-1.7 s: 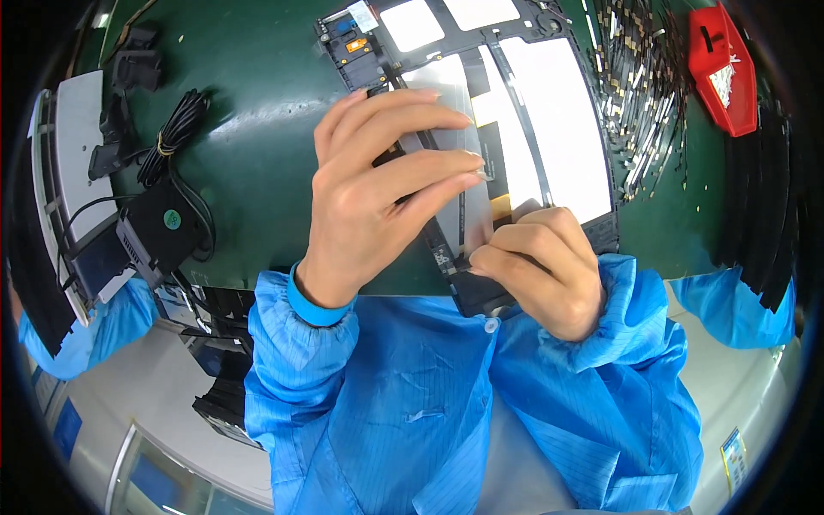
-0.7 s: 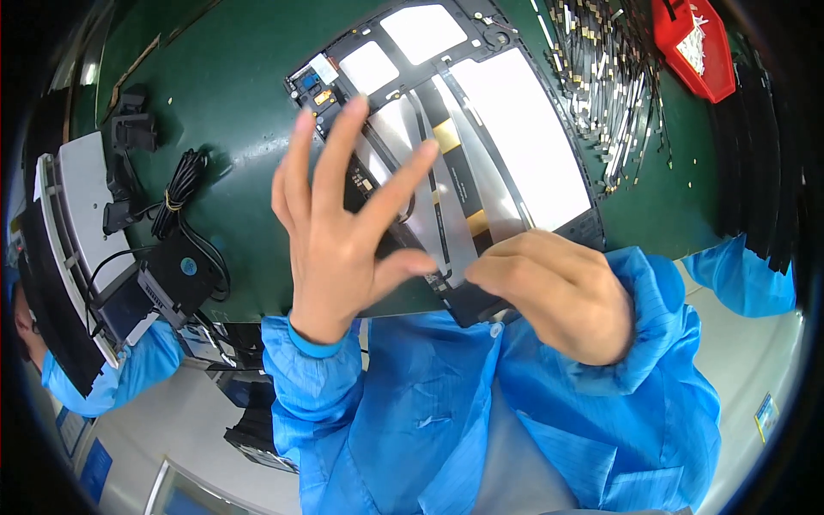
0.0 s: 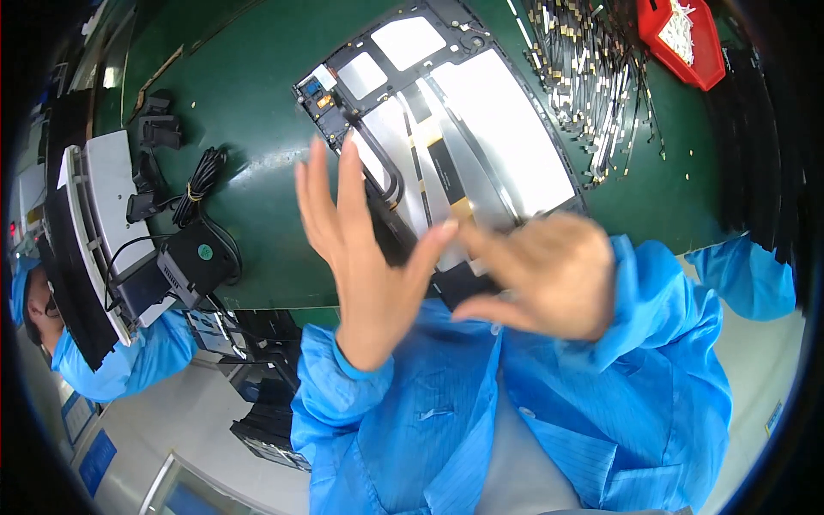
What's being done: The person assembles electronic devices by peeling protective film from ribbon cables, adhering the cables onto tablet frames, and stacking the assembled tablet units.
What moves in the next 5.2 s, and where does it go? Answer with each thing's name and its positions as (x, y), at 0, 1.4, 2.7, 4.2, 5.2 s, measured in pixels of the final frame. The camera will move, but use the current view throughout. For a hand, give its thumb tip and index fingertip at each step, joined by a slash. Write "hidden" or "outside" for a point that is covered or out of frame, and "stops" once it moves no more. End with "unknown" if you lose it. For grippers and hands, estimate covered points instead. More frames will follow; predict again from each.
black and silver tablet frame: (440, 152) outside hidden hidden hidden
black and silver tablet frame: hidden (776, 172) (764, 130) hidden hidden
left hand: (441, 223)/(363, 144) outside (780, 202)/(756, 134) unknown
right hand: (477, 303)/(472, 216) (647, 214)/(654, 209) (793, 190)/(788, 175) unknown

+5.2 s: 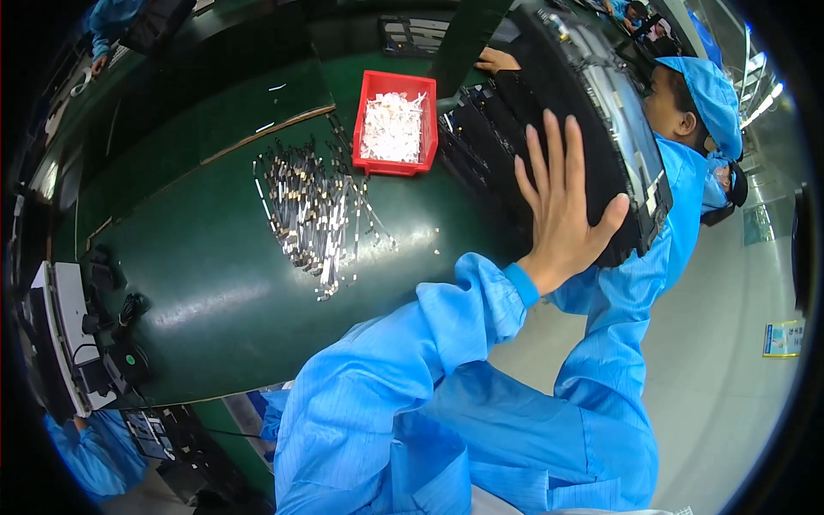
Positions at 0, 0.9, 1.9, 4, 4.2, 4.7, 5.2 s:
black and silver tablet frame: (608, 116) (591, 124) (197, 300) (226, 293) stops
thin black ribbon cable: hidden hidden hidden (266, 326) (250, 298) (225, 300) (200, 303)
left hand: (626, 201)/(565, 123) (596, 174)/(522, 130) (257, 315)/(237, 236) (196, 417)/(228, 415) (219, 399)/(219, 387) (225, 386)/(213, 375) (230, 391)/(215, 380)
right hand: (658, 133)/(658, 114) (700, 126)/(710, 119) (270, 268)/(260, 241) (241, 368)/(237, 361) (242, 377)/(237, 366) (242, 381)/(236, 371) (242, 383)/(229, 369)

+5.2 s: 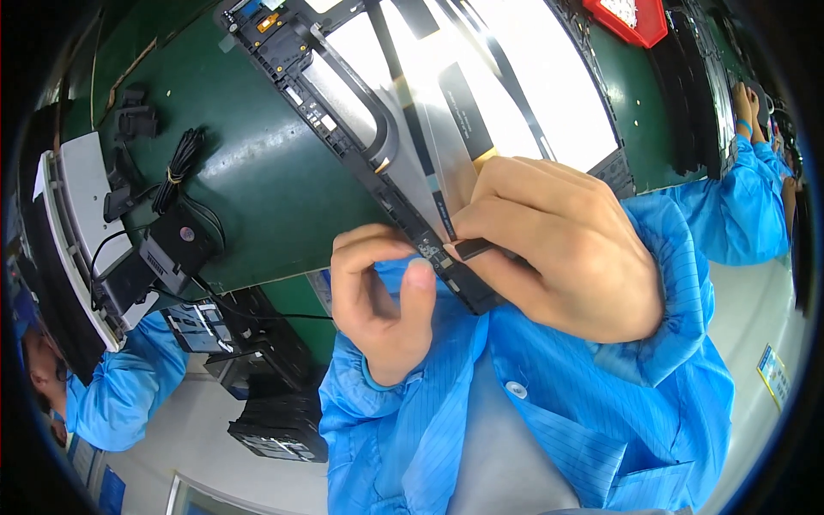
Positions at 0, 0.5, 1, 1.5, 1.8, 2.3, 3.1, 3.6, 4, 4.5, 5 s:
thin black ribbon cable: (408, 109) (450, 354) (451, 302) (474, 390) (435, 349) (374, 280) (378, 255) (438, 169) (440, 161) (423, 137) (416, 141)
flat black pry tool: (476, 247) (474, 312) (542, 348) hidden hidden hidden hidden hidden hidden hidden hidden
left hand: (428, 263)/(398, 245) (427, 266)/(407, 251) (449, 314)/(432, 292) (475, 312)/(477, 299) (435, 293)/(398, 292) (431, 232)/(412, 211) (432, 207)/(423, 183) (417, 139)/(419, 126) (417, 141)/(421, 129) (436, 232)/(364, 115) (438, 159)/(375, 75)
right hand: (483, 250)/(478, 227) (465, 310)/(453, 281) (483, 329)/(473, 308) (673, 235)/(671, 200) outside (519, 266)/(498, 230) (511, 269)/(482, 234) (509, 268)/(482, 240) (508, 269)/(483, 242) (498, 267)/(487, 244) (487, 330)/(470, 194)

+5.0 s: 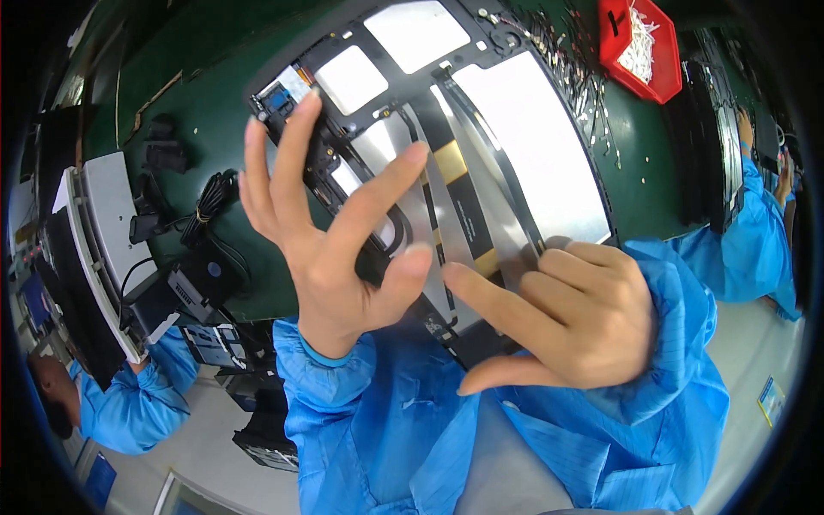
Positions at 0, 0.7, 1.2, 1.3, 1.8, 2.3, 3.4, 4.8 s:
black and silver tablet frame: (444, 174) (441, 174) outside outside outside outside hidden hidden
thin black ribbon cable: (431, 216) (414, 207) hidden hidden hidden hidden hidden hidden
thin black ribbon cable: hidden hidden hidden hidden hidden hidden (591, 255) (522, 203)
flat black pry tool: hidden (634, 230) (682, 202) (677, 207) hidden hidden hidden (488, 291)
left hand: (447, 259)/(397, 157) (476, 341)/(388, 266) outside outside outside (314, 295)/(326, 267) (464, 389)/(433, 309) (441, 304)/(422, 293)
right hand: (478, 386)/(473, 279) (584, 246)/(591, 158) (654, 181)/(646, 152) (655, 184)/(644, 172) (590, 170)/(597, 164) (557, 153)/(569, 151) (533, 301)/(537, 296) (483, 293)/(481, 285)

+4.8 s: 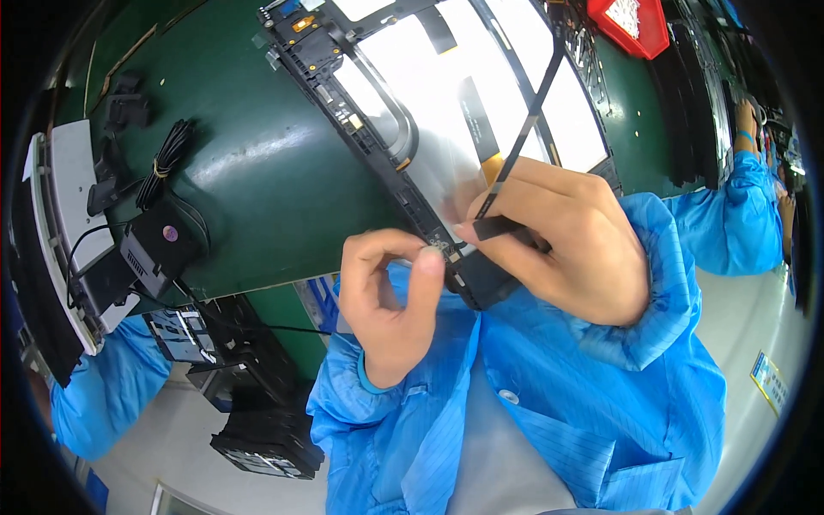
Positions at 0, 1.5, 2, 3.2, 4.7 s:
thin black ribbon cable: (530, 118) (459, 121) (418, 118) (491, 371) (376, 234)
flat black pry tool: (497, 228) (481, 245) (469, 245) (557, 351) hidden
left hand: (437, 256)/(413, 241) (422, 259)/(403, 241) (438, 258)/(405, 245) (457, 288)/(437, 264) (426, 216)/(413, 192)
right hand: (491, 232)/(489, 219) (492, 249)/(491, 233) (485, 253)/(480, 229) (529, 315)/(519, 308) (513, 265)/(488, 229)

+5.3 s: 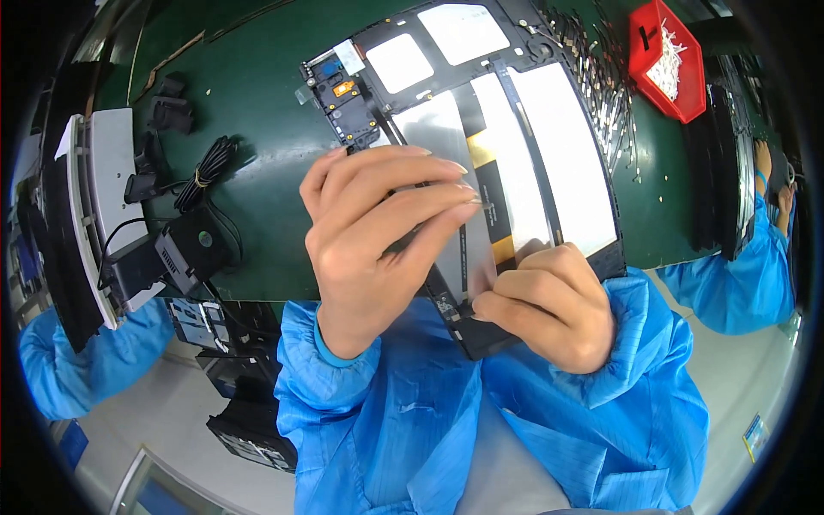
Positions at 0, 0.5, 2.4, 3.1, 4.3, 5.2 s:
black and silver tablet frame: (474, 167) (474, 167) outside outside hidden hidden
thin black ribbon cable: hidden hidden hidden hidden (566, 325) (523, 199)
flat black pry tool: hidden hidden (689, 231) (600, 192) (589, 364) (478, 295)
left hand: (448, 205)/(451, 194) (448, 203)/(451, 187) outside outside (498, 386)/(512, 394) (408, 309)/(421, 301)
right hand: (510, 326)/(491, 297) (505, 318)/(492, 296) (661, 217)/(658, 172) (590, 184)/(601, 189) (524, 386)/(518, 368) (481, 294)/(479, 283)

